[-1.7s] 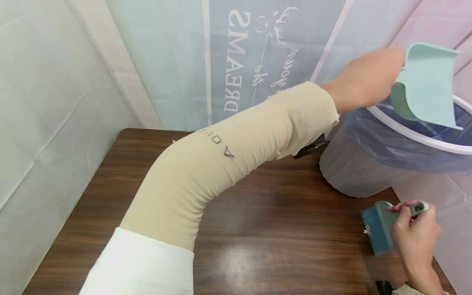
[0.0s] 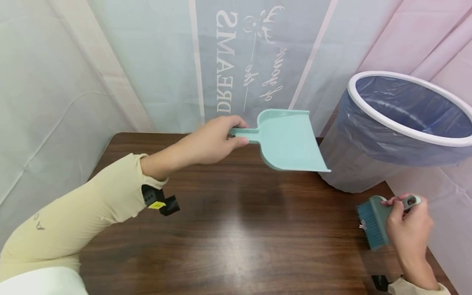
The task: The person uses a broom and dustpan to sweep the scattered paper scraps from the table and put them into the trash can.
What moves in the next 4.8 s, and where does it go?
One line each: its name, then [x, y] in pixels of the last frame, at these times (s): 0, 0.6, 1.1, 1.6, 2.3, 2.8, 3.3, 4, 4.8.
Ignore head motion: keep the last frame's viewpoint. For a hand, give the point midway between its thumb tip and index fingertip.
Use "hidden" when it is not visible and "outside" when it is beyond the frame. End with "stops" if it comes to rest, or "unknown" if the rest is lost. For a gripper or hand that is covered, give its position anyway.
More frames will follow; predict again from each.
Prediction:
mint green dustpan: [285, 140] [258, 174] [244, 197] [238, 212] [240, 210] [243, 210] [242, 208] [241, 206] [241, 204]
teal hand broom: [380, 219] [380, 219] [381, 220] [380, 220] [374, 217] [319, 205] [271, 218] [260, 213] [259, 211]
left hand: [252, 138] [227, 176] [216, 200] [214, 213] [217, 211] [220, 211] [224, 211] [228, 211] [231, 210]
right hand: [406, 199] [406, 199] [406, 200] [407, 200] [399, 197] [333, 214] [268, 246] [249, 251] [250, 253]

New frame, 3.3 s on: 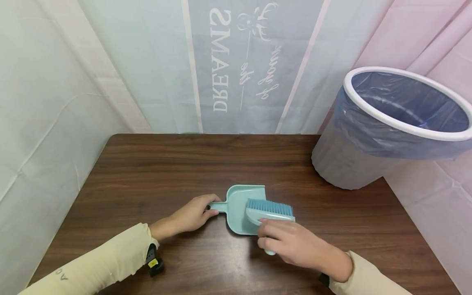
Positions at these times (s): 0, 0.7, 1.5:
teal hand broom: [269, 216] [258, 212] [257, 210]
right hand: [266, 245] [247, 250] [249, 252]

